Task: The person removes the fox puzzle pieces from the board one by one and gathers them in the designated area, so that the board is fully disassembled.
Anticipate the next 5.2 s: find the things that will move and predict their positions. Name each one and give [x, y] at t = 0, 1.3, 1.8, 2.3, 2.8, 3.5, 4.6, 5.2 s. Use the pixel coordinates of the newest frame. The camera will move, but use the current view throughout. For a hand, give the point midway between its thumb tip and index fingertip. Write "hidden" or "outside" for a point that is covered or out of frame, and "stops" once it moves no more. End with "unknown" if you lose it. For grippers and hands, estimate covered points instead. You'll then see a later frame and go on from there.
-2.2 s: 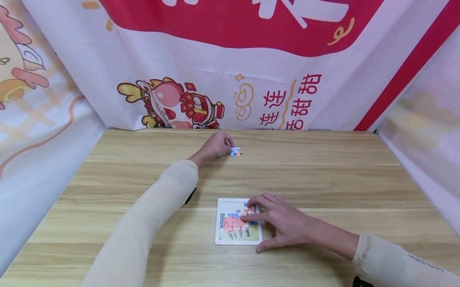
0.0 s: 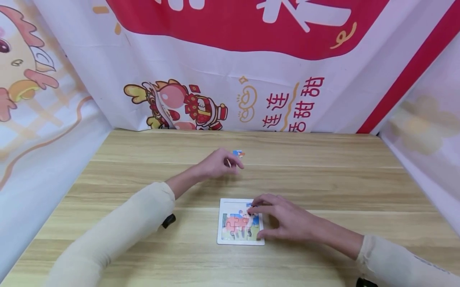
fox face puzzle piece: [252, 209] [252, 209] [252, 209] [253, 209] [252, 208] [253, 208] [259, 193] [260, 182]
left hand: [237, 170] [237, 217] stops
right hand: [247, 222] [247, 208] [246, 207] [246, 208] [246, 207] [247, 206] [255, 187] [259, 177]

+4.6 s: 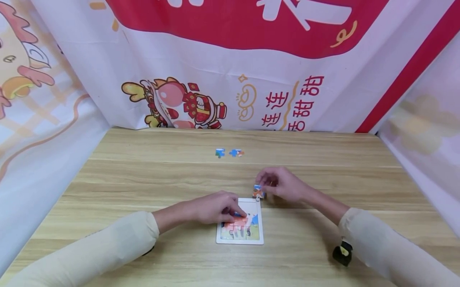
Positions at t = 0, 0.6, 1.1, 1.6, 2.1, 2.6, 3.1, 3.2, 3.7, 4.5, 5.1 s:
fox face puzzle piece: [258, 192] [260, 182] [261, 173] [260, 165] [259, 157] [252, 153] stops
right hand: [255, 186] [258, 176] [259, 169] [259, 162] [258, 152] [252, 150] [251, 149] [251, 149] [251, 151] [253, 166] [254, 183]

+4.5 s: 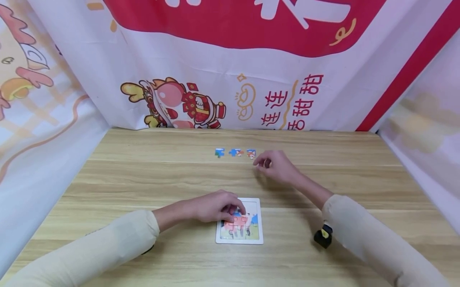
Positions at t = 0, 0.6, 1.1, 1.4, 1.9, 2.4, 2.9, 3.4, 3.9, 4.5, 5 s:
left hand: [236, 217] [236, 218] [236, 218] [236, 217] [230, 215] [224, 218] [223, 219] [223, 218] [223, 216] stops
right hand: [252, 166] [253, 182] [254, 205] [251, 217] [245, 229] [242, 230] [241, 230] [242, 230] [241, 230] [241, 230] [239, 234]

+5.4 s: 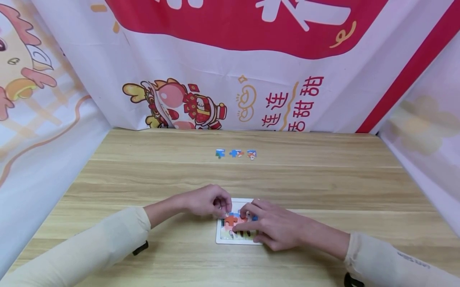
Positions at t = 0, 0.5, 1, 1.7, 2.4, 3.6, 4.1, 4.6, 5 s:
orange puzzle piece with green edge: [229, 219] [228, 218] [225, 203] [221, 175] [220, 167] stops
left hand: [224, 214] [222, 213] [220, 198] [217, 171] [215, 163] [216, 163] [219, 174] [229, 192] [233, 202]
right hand: [240, 234] [239, 233] [239, 233] [240, 233] [240, 233] [239, 233] [241, 234] [248, 235] [249, 235]

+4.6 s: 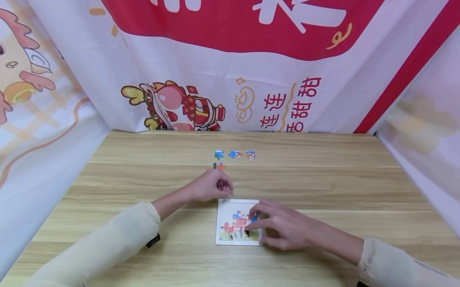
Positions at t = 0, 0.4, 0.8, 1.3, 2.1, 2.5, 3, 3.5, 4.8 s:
orange fox body puzzle piece: [239, 221] [239, 221] [240, 219] [240, 219] [240, 219] [240, 219] [240, 219] [238, 210] [238, 178]
left hand: [228, 193] [232, 203] [235, 209] [234, 211] [235, 213] [235, 212] [235, 210] [234, 201] [234, 171]

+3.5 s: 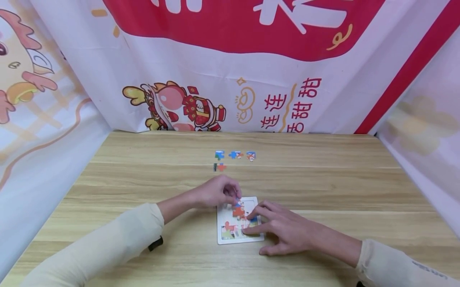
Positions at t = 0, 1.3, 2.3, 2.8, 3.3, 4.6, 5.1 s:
orange fox body puzzle piece: [239, 210] [238, 178] [238, 168] stops
left hand: [235, 201] [234, 171] [234, 164] [234, 164] [234, 163] [235, 218] [235, 233]
right hand: [246, 241] [246, 241] [247, 240] [246, 240] [247, 240] [249, 214] [248, 217]

